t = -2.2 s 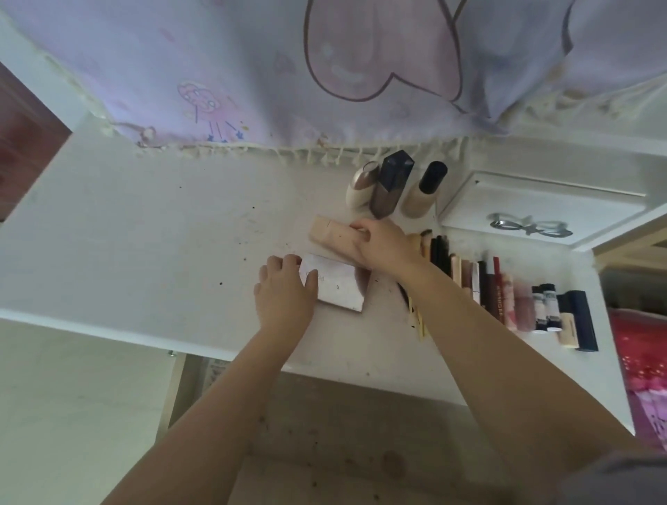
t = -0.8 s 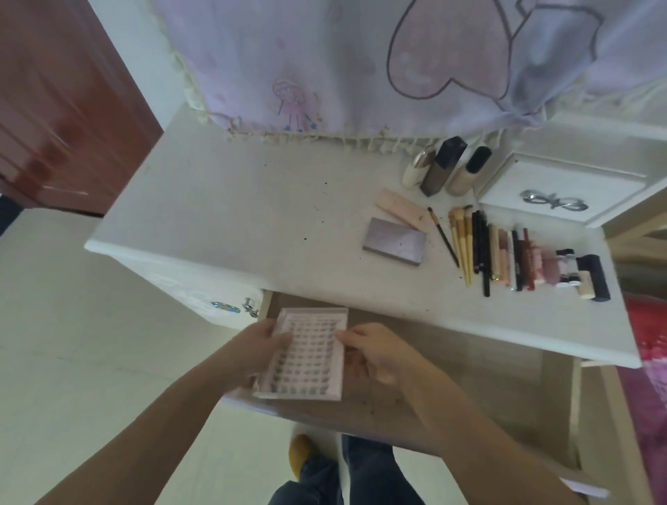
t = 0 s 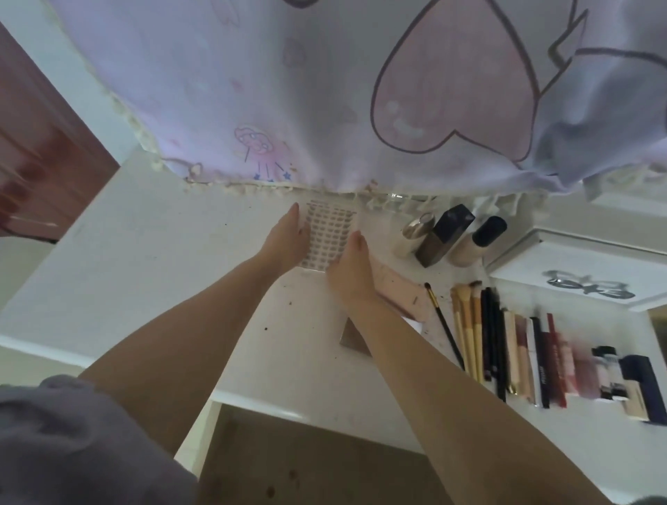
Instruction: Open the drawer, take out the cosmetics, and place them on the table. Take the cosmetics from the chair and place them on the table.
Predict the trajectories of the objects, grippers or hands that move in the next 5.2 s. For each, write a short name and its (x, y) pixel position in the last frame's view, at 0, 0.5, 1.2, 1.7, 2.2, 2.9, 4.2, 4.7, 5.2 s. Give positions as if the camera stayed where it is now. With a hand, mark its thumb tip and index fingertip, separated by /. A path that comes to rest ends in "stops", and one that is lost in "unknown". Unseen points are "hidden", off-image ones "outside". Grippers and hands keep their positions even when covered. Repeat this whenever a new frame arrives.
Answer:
wide lilac vanity drawer: (323, 463) (323, 463) outside outside (414, 450) (408, 450) (408, 450) hidden hidden
left hand: (304, 225)/(294, 204) (299, 271)/(298, 242) outside outside (310, 425)/(320, 419) (428, 324)/(422, 290) outside unknown
right hand: (338, 263)/(351, 235) (376, 318)/(365, 286) outside outside (491, 500)/(476, 471) (477, 339)/(478, 304) unknown

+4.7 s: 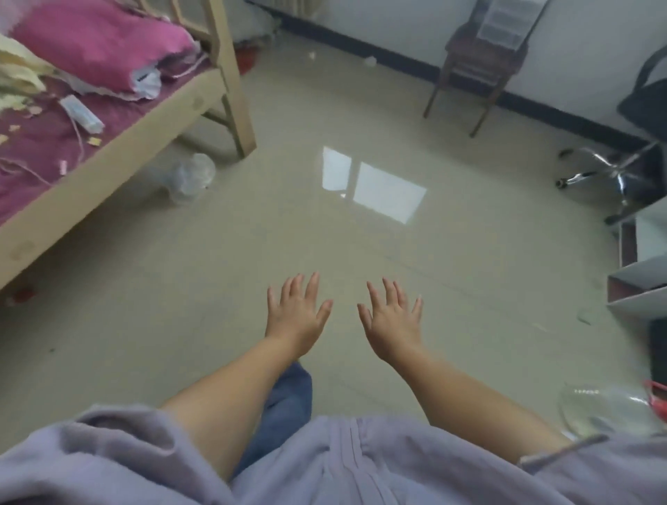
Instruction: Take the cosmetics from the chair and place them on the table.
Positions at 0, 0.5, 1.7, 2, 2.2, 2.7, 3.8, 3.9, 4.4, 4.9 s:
small round white compact: hidden hidden outside outside outside outside outside outside outside (393, 51)
pink square blush compact: hidden hidden outside outside outside outside outside outside outside (377, 30)
small pale square case: hidden hidden hidden outside outside outside outside outside outside (375, 27)
left hand: (327, 296)/(313, 268) (387, 160)/(381, 142) outside outside outside outside outside outside outside (399, 50)/(383, 48)
right hand: (362, 302)/(371, 279) (416, 173)/(427, 162) (516, 16)/(522, 16) outside outside outside outside outside outside (384, 30)/(370, 24)

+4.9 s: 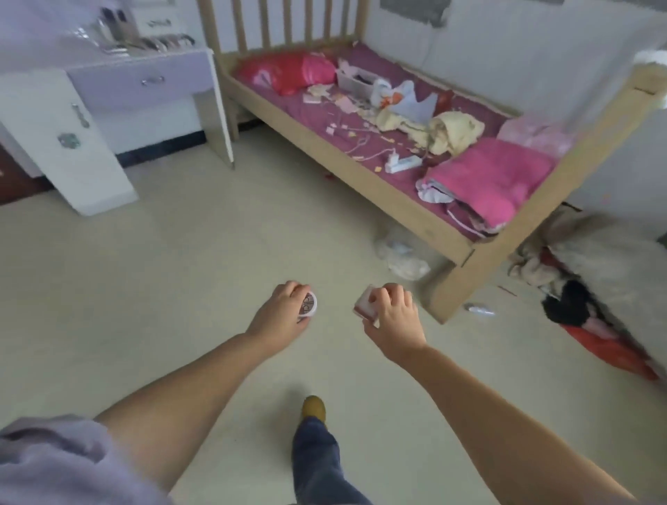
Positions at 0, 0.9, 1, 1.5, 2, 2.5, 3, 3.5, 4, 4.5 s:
small round white compact: (306, 303) (159, 132) (153, 115) (119, 77) (74, 53) (63, 39) (71, 46) stops
pink square blush compact: (366, 306) (207, 129) (202, 113) (157, 75) (107, 53) (81, 41) stops
small pale square case: (368, 301) (208, 127) (203, 111) (157, 75) (108, 53) (83, 42) (86, 48) (88, 57) (85, 52) hidden
left hand: (306, 312)/(309, 286) (165, 142)/(158, 128) (160, 125)/(154, 112) (127, 87)/(120, 78) (82, 62)/(75, 57) (71, 48)/(66, 44) (81, 58)/(73, 51) (64, 61)/(63, 67) (60, 47)/(60, 50) (96, 31)/(103, 30)
right hand: (367, 319)/(376, 297) (210, 135)/(210, 124) (205, 120)/(205, 109) (160, 81)/(159, 73) (110, 60)/(112, 54) (85, 47)/(86, 43) (87, 51)/(93, 52) (94, 63)/(93, 58) (91, 37)/(95, 40) (109, 37)/(122, 39)

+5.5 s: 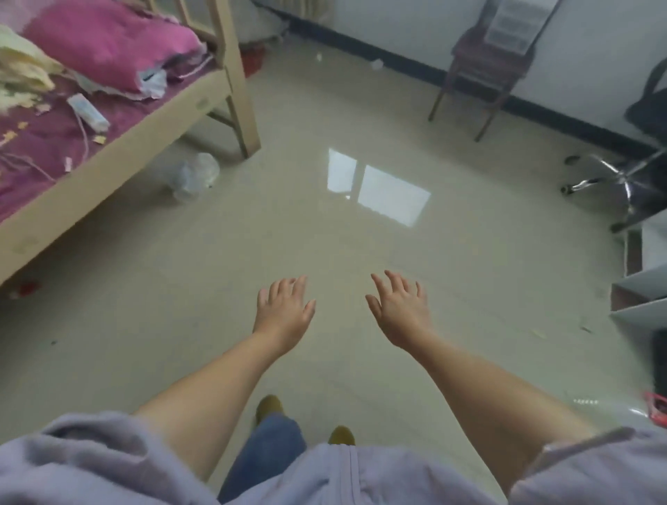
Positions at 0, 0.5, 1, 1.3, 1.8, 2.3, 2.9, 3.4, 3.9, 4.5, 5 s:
rounded pink compact: hidden hidden hidden hidden hidden hidden hidden (519, 4) (518, 5) (514, 19) (512, 21)
translucent plastic organizer drawer: (514, 23) (514, 23) (514, 23) (514, 23) (514, 23) (514, 23) (523, 19) (523, 20) (529, 4) (529, 4) (527, 10)
left hand: (312, 297)/(300, 273) (381, 149)/(378, 134) (446, 69)/(444, 67) (479, 31)/(475, 29) outside outside outside/(513, 1) outside/(514, 2) (516, 2)/(519, 2) (518, 15)/(519, 11) (521, 6)/(511, 22)
right hand: (370, 293)/(375, 272) (430, 170)/(439, 163) (484, 94)/(488, 96) (517, 53)/(519, 56) (527, 14)/(530, 18) outside/(541, 2) (524, 19)/(524, 16) (516, 26)/(519, 24) (522, 24)/(518, 19) (527, 17)/(531, 16) (527, 20)/(526, 29)

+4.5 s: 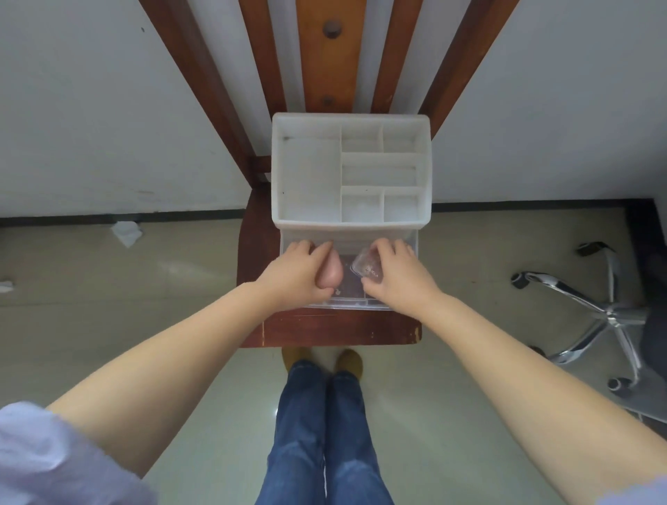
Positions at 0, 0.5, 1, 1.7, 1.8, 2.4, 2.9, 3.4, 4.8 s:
rounded pink compact: (329, 271) (330, 324) (320, 269) (177, 477) outside outside hidden hidden hidden
clear square eyeshadow compact: (368, 266) (375, 326) (357, 263) (236, 499) outside hidden hidden hidden hidden
translucent plastic organizer drawer: (350, 277) (354, 266) (344, 237) stops
left hand: (335, 287)/(331, 235) (336, 335)/(328, 295) (335, 281)/(327, 255) (219, 452)/(130, 417) outside outside unknown
right hand: (363, 277)/(370, 247) (372, 327)/(375, 286) (358, 280)/(361, 245) (278, 361)/(236, 330) (244, 452)/(189, 429) outside unknown

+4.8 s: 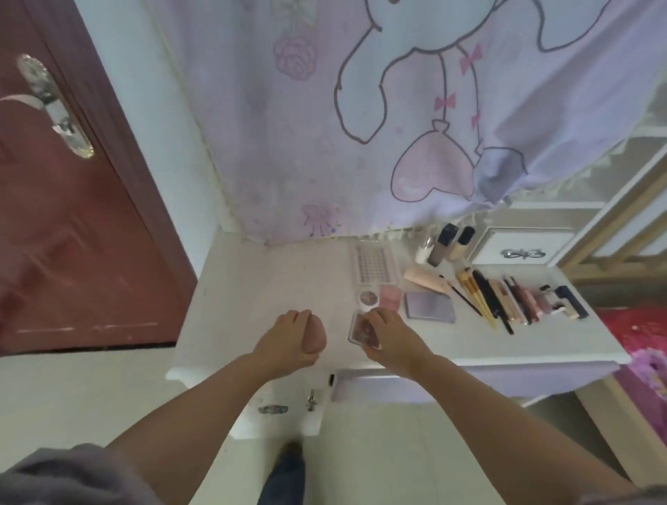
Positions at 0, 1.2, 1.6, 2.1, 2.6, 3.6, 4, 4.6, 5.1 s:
rounded pink compact: (314, 334) hidden (305, 240) hidden hidden hidden hidden hidden hidden
clear square eyeshadow compact: (365, 331) (335, 247) (335, 247) hidden hidden hidden hidden hidden hidden
left hand: (319, 352)/(309, 308) (344, 238)/(346, 215) (451, 303)/(459, 276) outside unknown
right hand: (364, 343)/(363, 319) (361, 237)/(373, 226) (475, 331)/(504, 318) outside unknown

